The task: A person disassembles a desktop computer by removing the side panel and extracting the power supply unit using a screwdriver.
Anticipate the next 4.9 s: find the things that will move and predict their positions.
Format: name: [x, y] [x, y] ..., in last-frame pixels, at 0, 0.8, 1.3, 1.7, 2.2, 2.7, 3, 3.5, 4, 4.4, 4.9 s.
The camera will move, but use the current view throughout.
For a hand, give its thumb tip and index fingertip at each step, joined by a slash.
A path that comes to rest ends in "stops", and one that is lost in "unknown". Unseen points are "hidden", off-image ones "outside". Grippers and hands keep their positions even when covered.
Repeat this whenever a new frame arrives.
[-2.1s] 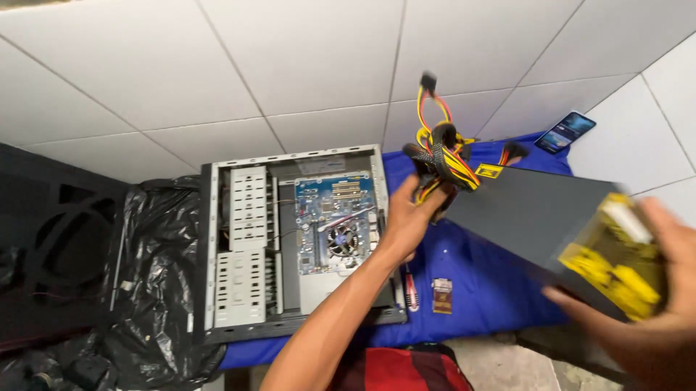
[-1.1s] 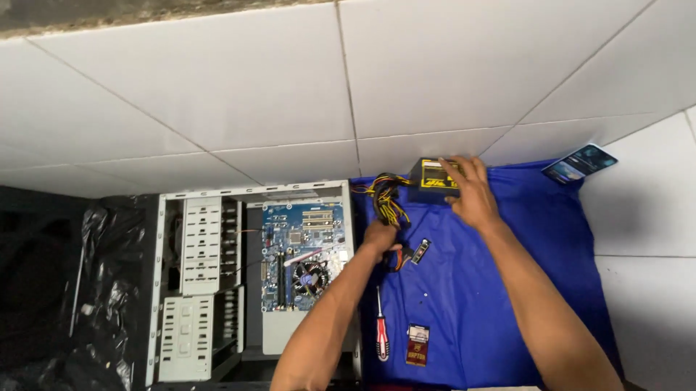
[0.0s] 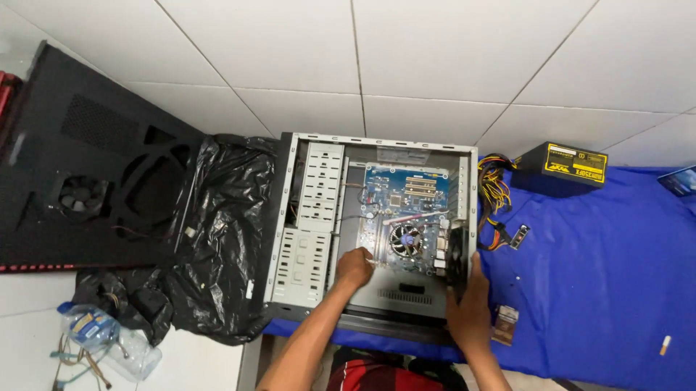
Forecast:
left hand: [371, 264]/[372, 258] [372, 263]/[368, 258] [367, 220]/[371, 224] [384, 212]/[376, 205] [380, 205]/[375, 201] [358, 194]/[360, 194] [366, 190]/[367, 189] [360, 169]/[360, 175] [346, 194]/[344, 184] [360, 207]/[338, 202] [381, 257]/[365, 234]

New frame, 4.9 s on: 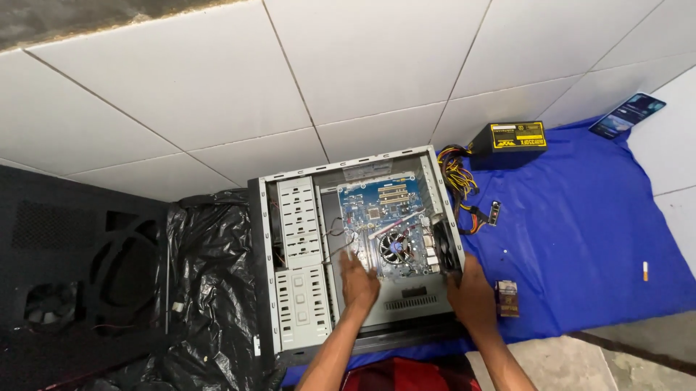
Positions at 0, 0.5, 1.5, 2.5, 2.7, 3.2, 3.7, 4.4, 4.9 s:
screwdriver with red and white handle: hidden hidden [505, 270] [525, 264] [523, 265] [522, 265] [522, 258] [525, 256] [519, 259]
left hand: [375, 270]/[353, 253] [439, 265]/[438, 256] [473, 276]/[456, 257] [477, 280]/[452, 255] [477, 281]/[451, 256] [477, 281]/[452, 255] [479, 280]/[454, 257] stops
right hand: [452, 276]/[460, 253] [473, 281]/[466, 275] [520, 278]/[506, 272] [531, 264]/[519, 260] [531, 266]/[517, 261] [530, 267]/[518, 262] [527, 246]/[528, 257] [529, 260]/[521, 237] [525, 257]/[521, 240]

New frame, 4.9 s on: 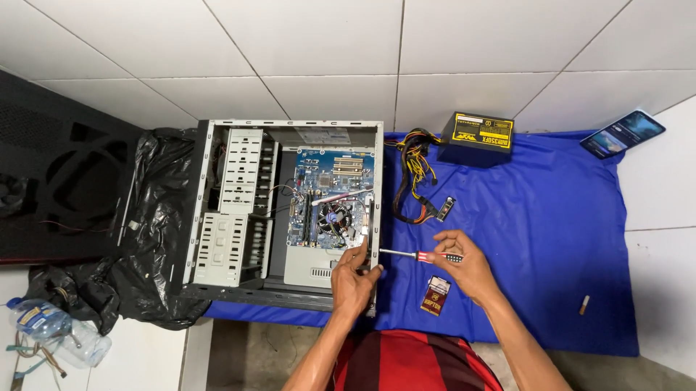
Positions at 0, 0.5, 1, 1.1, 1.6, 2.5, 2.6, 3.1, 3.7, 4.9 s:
screwdriver with red and white handle: [425, 256] [423, 259] [409, 275] [408, 270] [429, 262] [425, 260] [425, 261] [425, 260] [426, 257] [404, 244]
right hand: [431, 256]/[435, 239] [440, 243]/[429, 246] [407, 275]/[402, 269] [419, 263]/[410, 261] [439, 253]/[439, 257] [436, 252]/[433, 257] [436, 252]/[433, 257] [434, 254]/[434, 255] [426, 268]/[430, 251] [383, 250]/[383, 249]

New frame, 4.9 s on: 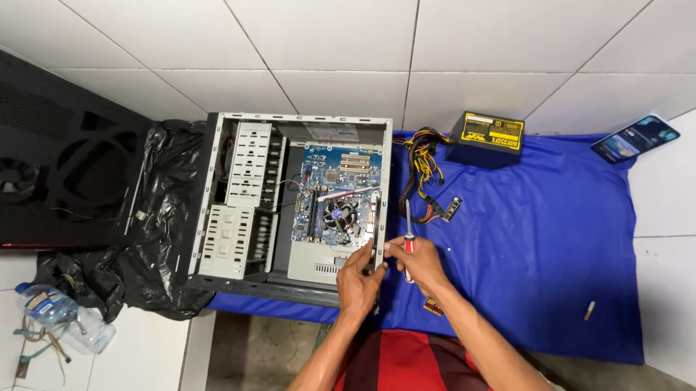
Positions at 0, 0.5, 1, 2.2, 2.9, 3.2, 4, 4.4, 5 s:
screwdriver with red and white handle: [409, 243] [417, 241] [434, 259] [512, 301] [588, 221] [491, 227] [471, 173] [462, 215] [458, 242]
black case fan: [377, 218] [377, 218] [376, 220] [537, 247] [546, 208] [435, 219] [455, 174] [463, 171] [463, 171]
left hand: [383, 267]/[369, 241] [383, 266]/[369, 240] [369, 244]/[369, 238] [452, 251]/[466, 246] [398, 236]/[409, 238] [365, 194]/[378, 196] [377, 211]/[387, 199] [327, 203]/[335, 197] [325, 191]/[330, 188]
right hand: [387, 248]/[387, 247] [394, 251]/[396, 244] [428, 266]/[429, 260] [500, 268]/[492, 227] [561, 216]/[550, 188] [473, 226]/[464, 204] [467, 175]/[469, 158] [462, 215]/[463, 202] [447, 244]/[446, 234]

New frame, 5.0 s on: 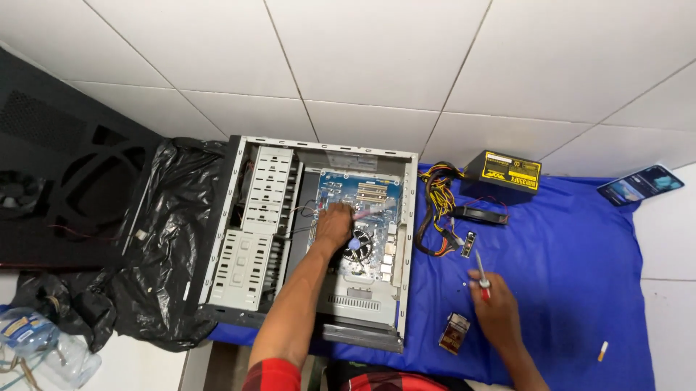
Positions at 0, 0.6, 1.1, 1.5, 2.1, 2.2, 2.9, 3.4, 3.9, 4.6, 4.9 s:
screwdriver with red and white handle: [484, 282] [473, 254] [488, 216] [493, 229] [409, 288] [409, 287] [413, 288] [411, 287] [398, 294] [492, 258] [484, 254]
white flat cable: [368, 214] [462, 231] [477, 200] [486, 208] [405, 265] [405, 263] [411, 266] [407, 265] [390, 276] [487, 242] [478, 238]
green RAM sticks: hidden hidden hidden hidden hidden hidden hidden [325, 240] [368, 268] [476, 256] [472, 248]
left hand: [345, 223]/[350, 220] [403, 290]/[408, 279] [302, 269]/[307, 264] [315, 273]/[315, 270] [314, 272]/[312, 261] [309, 257]/[310, 249] [334, 216]/[328, 213] [323, 242]/[322, 234] [365, 269]/[362, 268] [381, 293]/[382, 285] [380, 312]/[380, 301]
right hand: [473, 285]/[471, 274] [457, 250]/[453, 247] [479, 218]/[477, 209] [480, 228]/[483, 224] [402, 280]/[413, 281] [402, 279]/[411, 282] [407, 280]/[415, 284] [407, 280]/[410, 285] [386, 285]/[393, 276] [480, 256]/[481, 261] [475, 255]/[480, 256]

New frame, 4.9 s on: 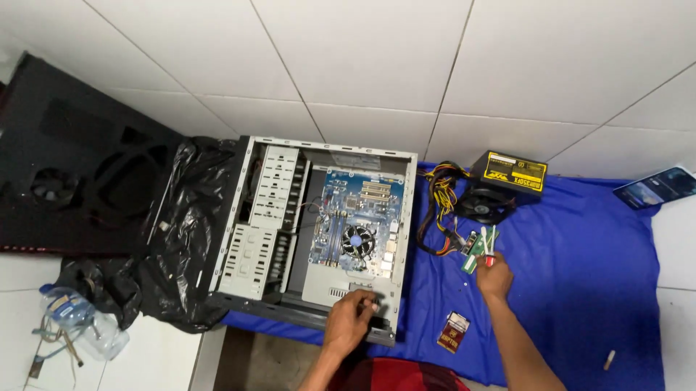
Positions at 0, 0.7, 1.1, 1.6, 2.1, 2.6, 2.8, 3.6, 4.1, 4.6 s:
screwdriver with red and white handle: [489, 256] [476, 241] [472, 289] [452, 313] [449, 300] [446, 286] [426, 286] hidden hidden [433, 313]
white flat cable: [484, 240] [471, 226] [469, 269] [448, 309] [444, 295] [440, 281] [422, 282] hidden hidden hidden
dark red cigarette pack: [454, 332] [454, 332] [454, 332] [525, 342] [605, 352] [587, 343] stops
small black lighter: [469, 242] [465, 268] [462, 283] [523, 296] [588, 310] [593, 316] stops
left hand: [374, 309]/[375, 298] [367, 306]/[368, 303] [370, 305]/[370, 301] [472, 308]/[481, 299] [406, 293]/[413, 280] [329, 285]/[336, 283] [298, 274]/[304, 270] [317, 252]/[309, 243] [313, 248]/[309, 245] [316, 252]/[312, 240]
right hand: [479, 257]/[486, 259] [467, 250]/[484, 246] [463, 292]/[475, 290] [457, 329]/[467, 306] [576, 323]/[598, 311] [446, 304]/[452, 296] [419, 302]/[432, 293] [378, 272]/[377, 261] [386, 269]/[384, 261] [430, 326]/[443, 319]

